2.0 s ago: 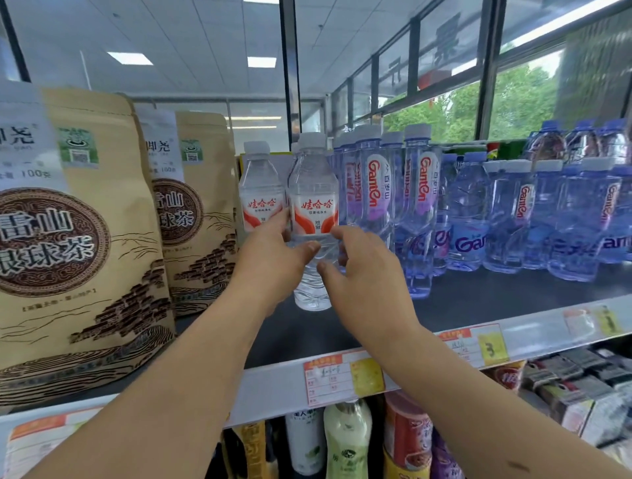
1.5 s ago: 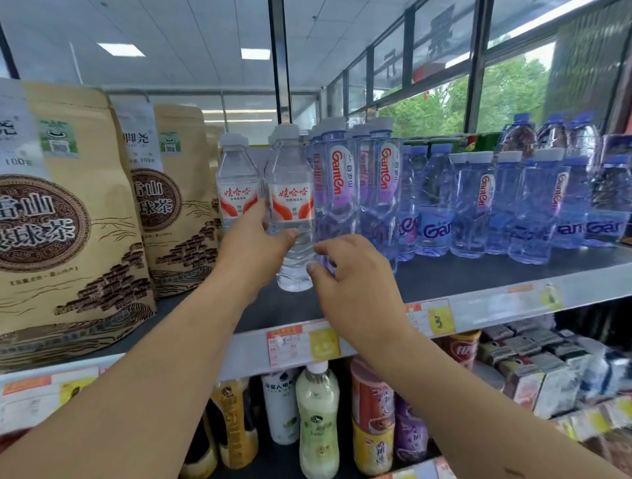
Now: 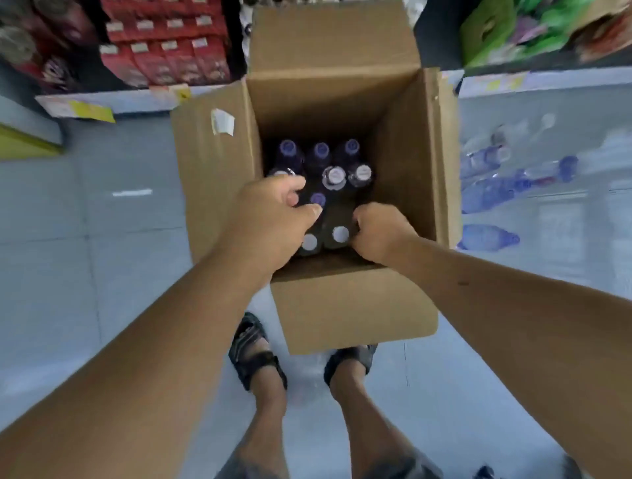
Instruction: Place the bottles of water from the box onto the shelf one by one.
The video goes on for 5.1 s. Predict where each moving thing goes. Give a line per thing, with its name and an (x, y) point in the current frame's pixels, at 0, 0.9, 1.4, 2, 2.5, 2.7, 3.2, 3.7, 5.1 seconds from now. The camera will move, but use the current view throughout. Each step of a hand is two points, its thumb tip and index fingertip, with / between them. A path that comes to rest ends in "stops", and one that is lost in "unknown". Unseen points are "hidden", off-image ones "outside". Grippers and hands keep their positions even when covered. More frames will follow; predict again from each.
clear Wahaha water bottle with red label: (339, 231) (409, 174) hidden hidden hidden hidden hidden hidden hidden
left hand: (318, 204)/(306, 176) (395, 207)/(413, 108) unknown
right hand: (350, 234)/(356, 230) (407, 153)/(414, 133) unknown

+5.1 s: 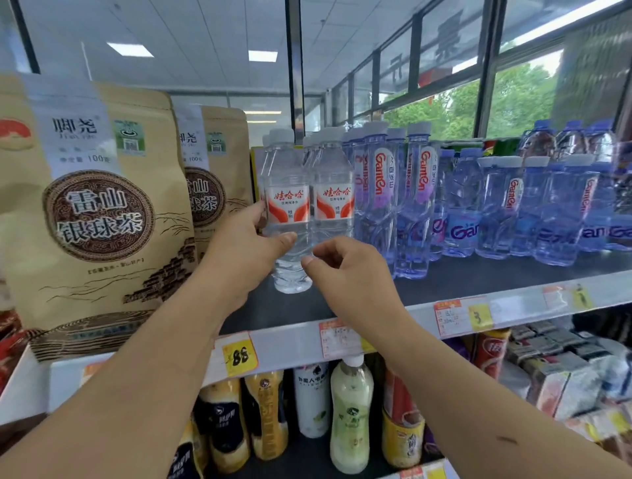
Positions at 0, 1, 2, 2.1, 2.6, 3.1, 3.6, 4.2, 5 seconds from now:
tall white-capped Ganten water bottle: outside outside outside outside outside outside outside (593, 309) (400, 213)
left hand: (295, 237)/(295, 208) outside outside outside outside outside unknown
right hand: (307, 255)/(311, 256) outside outside outside outside outside outside (572, 376)/(562, 308) (387, 250)/(393, 210)

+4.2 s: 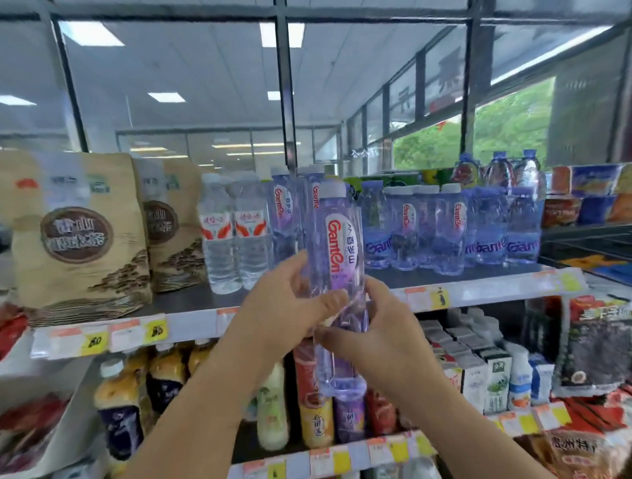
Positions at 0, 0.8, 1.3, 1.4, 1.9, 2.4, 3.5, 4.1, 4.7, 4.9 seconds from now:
tall white-capped Ganten water bottle: (338, 291) (287, 232) (287, 233) (286, 233) (284, 219) stops
left hand: (351, 294)/(347, 260) (288, 250)/(281, 236) (293, 258)/(276, 236) (296, 261)/(273, 238) (387, 464)/(368, 427) outside outside outside outside outside
right hand: (317, 333)/(329, 293) (268, 260)/(294, 232) (274, 274)/(295, 238) (284, 283)/(304, 244) outside/(388, 429) outside outside outside outside outside

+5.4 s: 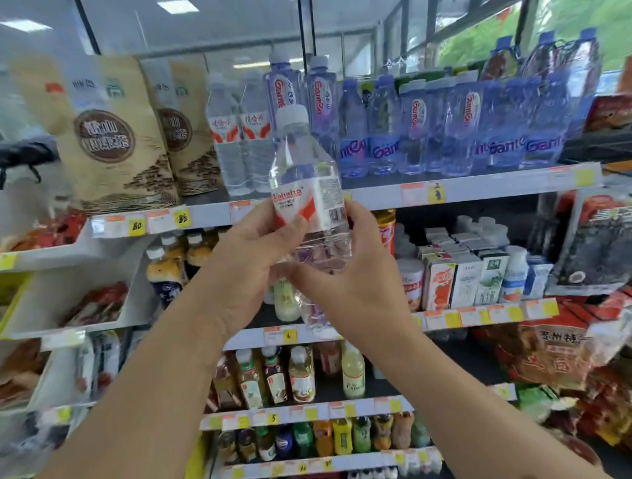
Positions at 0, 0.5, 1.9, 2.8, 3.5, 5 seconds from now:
clear Wahaha water bottle with red label: (311, 219) (222, 169) (238, 136) (252, 134) hidden hidden
left hand: (305, 222)/(317, 197) (218, 167)/(229, 143) (249, 154)/(236, 125) (262, 167)/(241, 133) (348, 348)/(339, 324) outside
right hand: (284, 265)/(323, 200) (219, 210)/(224, 178) (241, 171)/(252, 141) (264, 182)/(267, 177) (358, 353)/(358, 338) outside

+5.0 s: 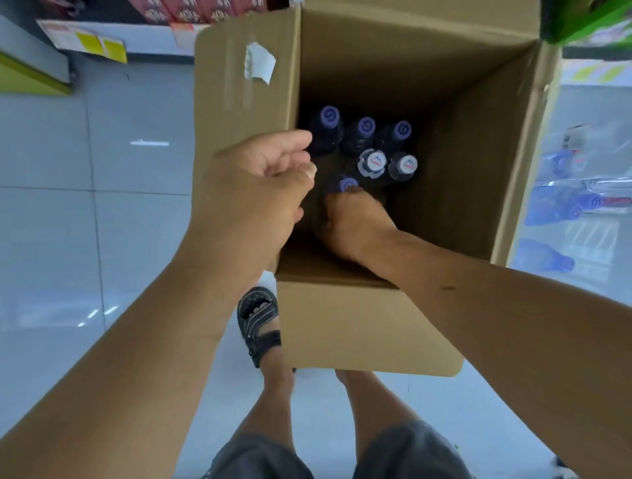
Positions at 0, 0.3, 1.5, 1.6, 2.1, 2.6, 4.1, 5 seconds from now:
left hand: (303, 167)/(306, 128) (374, 276)/(439, 122) unknown
right hand: (323, 222)/(325, 212) (393, 223)/(396, 195) unknown

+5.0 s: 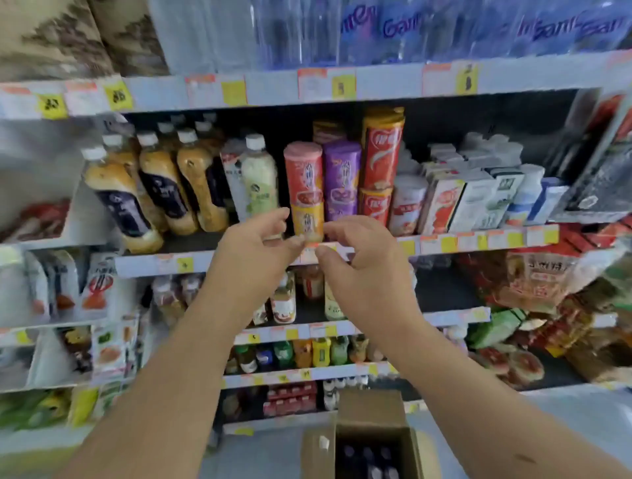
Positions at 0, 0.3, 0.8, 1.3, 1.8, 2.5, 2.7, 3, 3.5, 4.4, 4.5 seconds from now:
blue-capped Ganten water bottle with blue label: hidden outside outside (364, 474) (368, 465) (551, 373) outside hidden outside outside outside
left hand: (303, 233)/(287, 201) (342, 366)/(333, 343) (352, 463)/(347, 443) (362, 476)/(358, 460) (364, 475)/(361, 444) (570, 387)/(476, 268) outside/(598, 206) unknown
right hand: (320, 244)/(321, 224) (379, 373)/(375, 361) (375, 473)/(373, 463) outside (373, 471)/(370, 461) (519, 248)/(515, 226) outside outside (622, 122)/outside outside outside

